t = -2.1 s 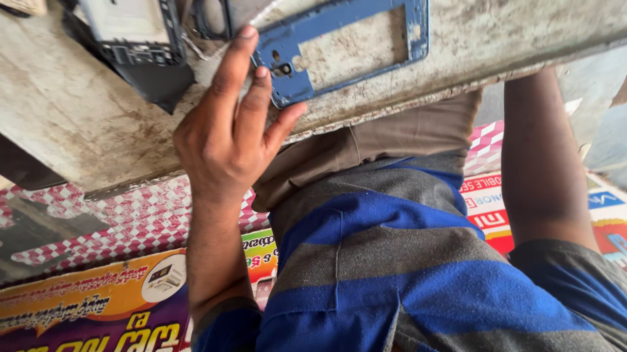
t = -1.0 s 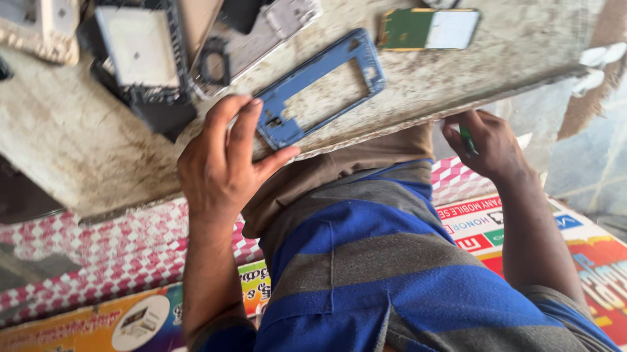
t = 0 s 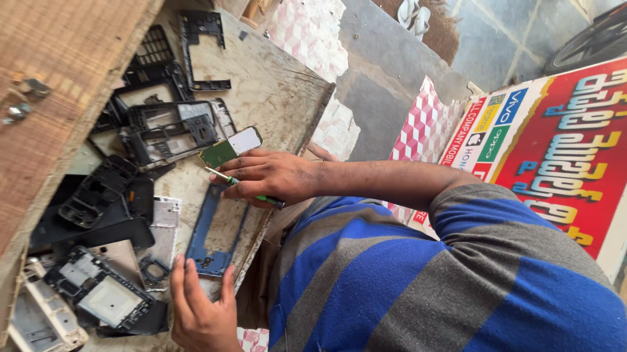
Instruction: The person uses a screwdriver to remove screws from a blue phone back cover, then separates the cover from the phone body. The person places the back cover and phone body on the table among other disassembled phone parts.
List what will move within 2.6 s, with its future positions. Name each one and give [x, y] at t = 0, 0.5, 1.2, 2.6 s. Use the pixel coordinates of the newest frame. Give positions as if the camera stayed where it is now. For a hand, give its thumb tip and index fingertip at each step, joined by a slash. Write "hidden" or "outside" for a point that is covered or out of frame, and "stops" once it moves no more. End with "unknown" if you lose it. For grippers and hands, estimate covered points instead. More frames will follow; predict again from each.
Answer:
blue phone back cover frame: [218, 227] [220, 230] [203, 224] [203, 240]
green-handled screwdriver: [245, 188] [265, 194] [246, 223] [220, 193]
left hand: [231, 261]/[188, 261] [234, 261]/[193, 259] [242, 256]/[190, 256] [228, 264]/[193, 269]
right hand: [249, 198]/[227, 194] [257, 199]/[244, 193] [229, 225]/[218, 220] [217, 205]/[207, 195]

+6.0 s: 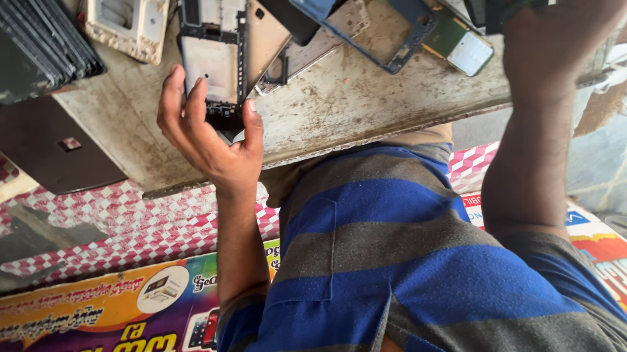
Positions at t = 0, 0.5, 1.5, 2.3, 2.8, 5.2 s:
blue phone back cover frame: [370, 22] [370, 22] [370, 22] [344, 8] outside outside
green-handled screwdriver: hidden hidden [420, 55] [420, 63] [506, 34] [540, 48]
black phone body with silver plate: [213, 59] [186, 81] [182, 106] [194, 113] [177, 121] [251, 74]
black plastic phone frame: hidden [514, 10] [355, 64] [347, 84] [451, 37] [527, 26]
left hand: [248, 97]/[201, 80] [203, 130]/[173, 115] [208, 149]/[181, 153] [234, 131]/[158, 117] [218, 145]/[140, 127] [267, 87]/[189, 58]
right hand: [517, 4]/[543, 2] [541, 20]/[541, 21] [383, 89]/[404, 36] [369, 83]/[383, 48] [441, 50]/outside [542, 33]/[550, 34]

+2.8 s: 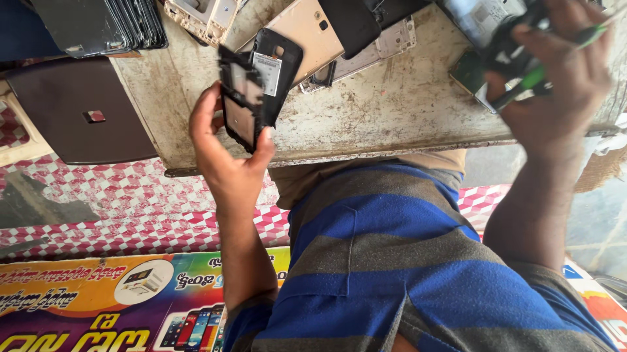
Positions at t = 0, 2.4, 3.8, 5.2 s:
blue phone back cover frame: [480, 20] [509, 5] stops
green-handled screwdriver: [544, 68] [558, 93] hidden [521, 119]
black phone body with silver plate: [242, 98] [327, 67] [326, 94] [306, 83]
black plastic phone frame: [519, 51] [558, 67] [489, 89] [489, 89]
left hand: [269, 127]/[208, 97] [324, 84]/[271, 43] [348, 122]/[308, 65] [343, 131]/[316, 104]
right hand: [483, 76]/[523, 35] [561, 80]/[568, 82] outside [458, 96]/[471, 96]

